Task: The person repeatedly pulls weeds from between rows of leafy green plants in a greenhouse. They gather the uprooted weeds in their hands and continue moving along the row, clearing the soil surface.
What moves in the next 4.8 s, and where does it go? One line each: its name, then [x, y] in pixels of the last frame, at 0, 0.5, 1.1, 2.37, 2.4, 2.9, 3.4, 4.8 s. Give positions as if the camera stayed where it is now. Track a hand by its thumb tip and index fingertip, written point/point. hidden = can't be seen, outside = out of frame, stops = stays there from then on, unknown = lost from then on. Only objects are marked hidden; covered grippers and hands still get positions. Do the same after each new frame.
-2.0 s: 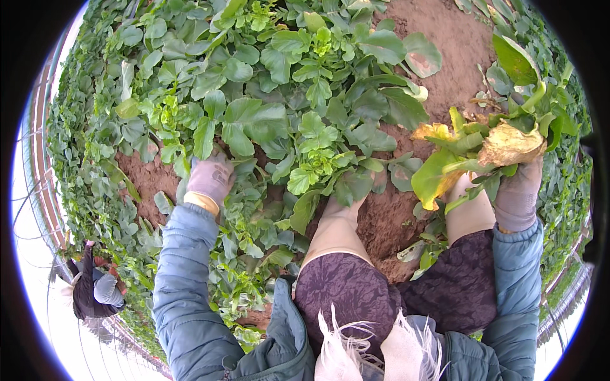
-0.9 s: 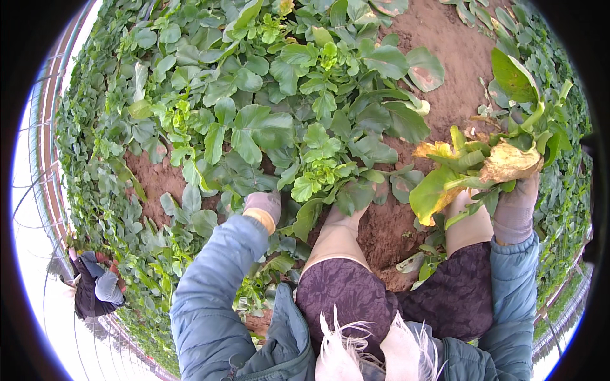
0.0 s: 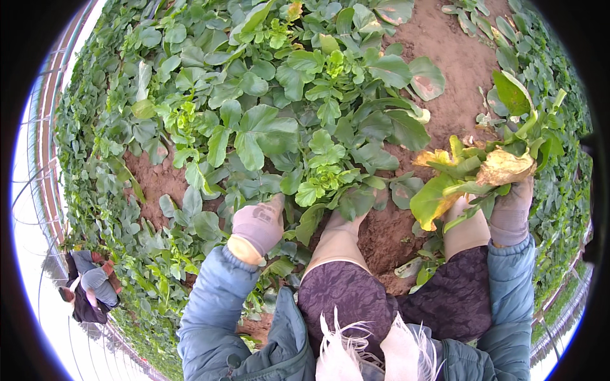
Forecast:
bunch of yellow and green leaves: [486, 166] [485, 165] [484, 165] [485, 166] [486, 167] [483, 167] [481, 170] [491, 150]
pale yellow-green leaf stalk: hidden hidden hidden [251, 155] [248, 149] [239, 184] [259, 183] [422, 166]
left hand: [274, 212]/[274, 204] [298, 200]/[292, 199] [254, 193]/[250, 189] [223, 151]/[224, 144] [221, 147]/[223, 141] [215, 184]/[210, 180] [229, 184]/[228, 181] [399, 131]/[413, 109]
right hand: [517, 160]/[506, 143] [512, 162]/[504, 146] [511, 163]/[501, 148] [514, 165]/[505, 148] [514, 165]/[505, 148] [519, 167]/[510, 147] [512, 162]/[501, 145] [489, 157]/[493, 132]

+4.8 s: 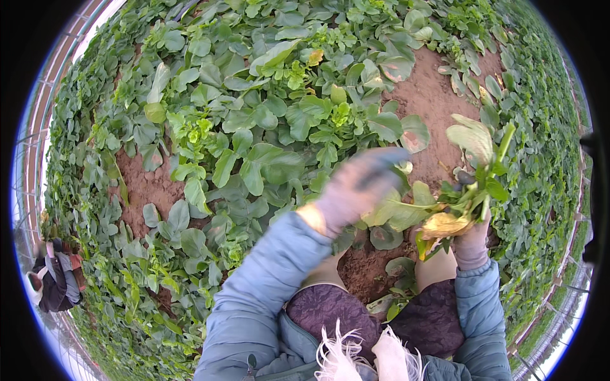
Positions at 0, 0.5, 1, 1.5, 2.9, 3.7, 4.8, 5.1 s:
pale yellow-green leaf stalk: [402, 211] [402, 202] [408, 202] [405, 201] [404, 198] stops
left hand: [390, 181]/[404, 164] [292, 158]/[282, 149] [280, 169]/[286, 156] [321, 160]/[314, 156] [334, 172]/[335, 168] [310, 175]/[307, 173] [294, 167]/[290, 165] [291, 165]/[286, 164]
right hand: [461, 204]/[466, 184] [483, 203]/[480, 184] [483, 206]/[480, 186] [485, 202]/[479, 184] [479, 206]/[476, 188] [471, 204]/[474, 190] [470, 208]/[473, 189] [475, 201]/[476, 183]

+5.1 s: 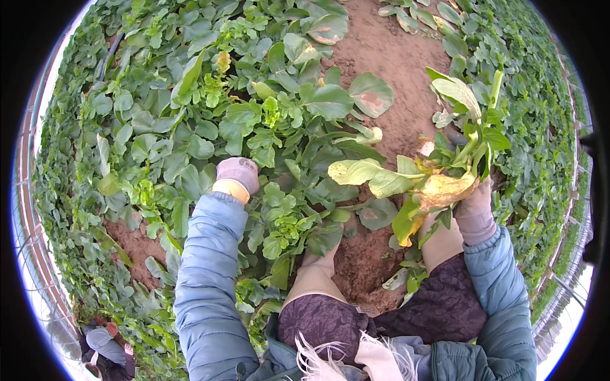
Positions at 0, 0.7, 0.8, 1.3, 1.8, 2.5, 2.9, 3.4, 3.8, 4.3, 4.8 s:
bunch of yellow and green leaves: [450, 171] [449, 171] [449, 172] [435, 168] [427, 153] [414, 173] [409, 173] [395, 170] [399, 166] [409, 168] [408, 166]
pale yellow-green leaf stalk: [374, 176] [374, 173] [372, 177] [351, 185] hidden hidden hidden hidden hidden hidden hidden
wilted yellow leaf with long stalk: hidden [241, 196] [225, 196] [137, 188] [349, 152] [371, 162] [366, 168] [356, 176] [363, 164] [374, 162] [368, 165]
large green lobed leaf with yellow edge: hidden hidden hidden [217, 170] [217, 170] [214, 154] [147, 222] [179, 219] [76, 279] [26, 238] [127, 233]
left hand: [250, 179]/[247, 178] [225, 198]/[220, 194] [204, 197]/[203, 188] [113, 204]/[116, 179] [392, 178]/[396, 155] [218, 167]/[206, 164] [147, 239]/[126, 233] [184, 242]/[168, 219] [76, 296]/[60, 298] unknown
right hand: [463, 161]/[459, 136] [458, 168]/[457, 140] [460, 170]/[457, 138] [446, 160]/[438, 144] [444, 156]/[420, 138] [438, 162]/[439, 145] [432, 168]/[434, 149] [418, 170]/[418, 149] [431, 162]/[431, 143] [443, 161]/[444, 144] [437, 168]/[439, 142]

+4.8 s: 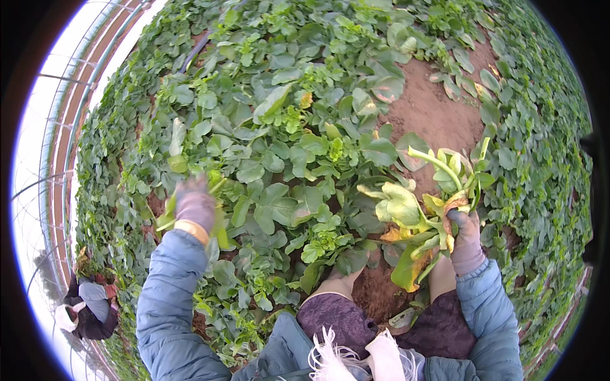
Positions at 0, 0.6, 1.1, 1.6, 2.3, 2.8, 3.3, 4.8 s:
bunch of yellow and green leaves: [429, 210] [433, 210] [433, 208] [439, 175] [428, 168] [560, 252] hidden hidden
large green lobed leaf with yellow edge: [191, 205] [220, 208] [223, 127] [404, 160] hidden hidden hidden hidden
left hand: [203, 210]/[205, 201] [223, 223]/[212, 215] [201, 133]/[212, 126] [410, 179]/[410, 168] [405, 172]/[379, 136] [274, 171]/[283, 159] unknown
right hand: [451, 213]/[456, 194] [457, 214]/[461, 196] [455, 211]/[460, 195] [442, 188]/[453, 163] [461, 231]/[452, 158] [507, 313]/[510, 305] [465, 351]/[467, 350] [533, 260]/[537, 247]

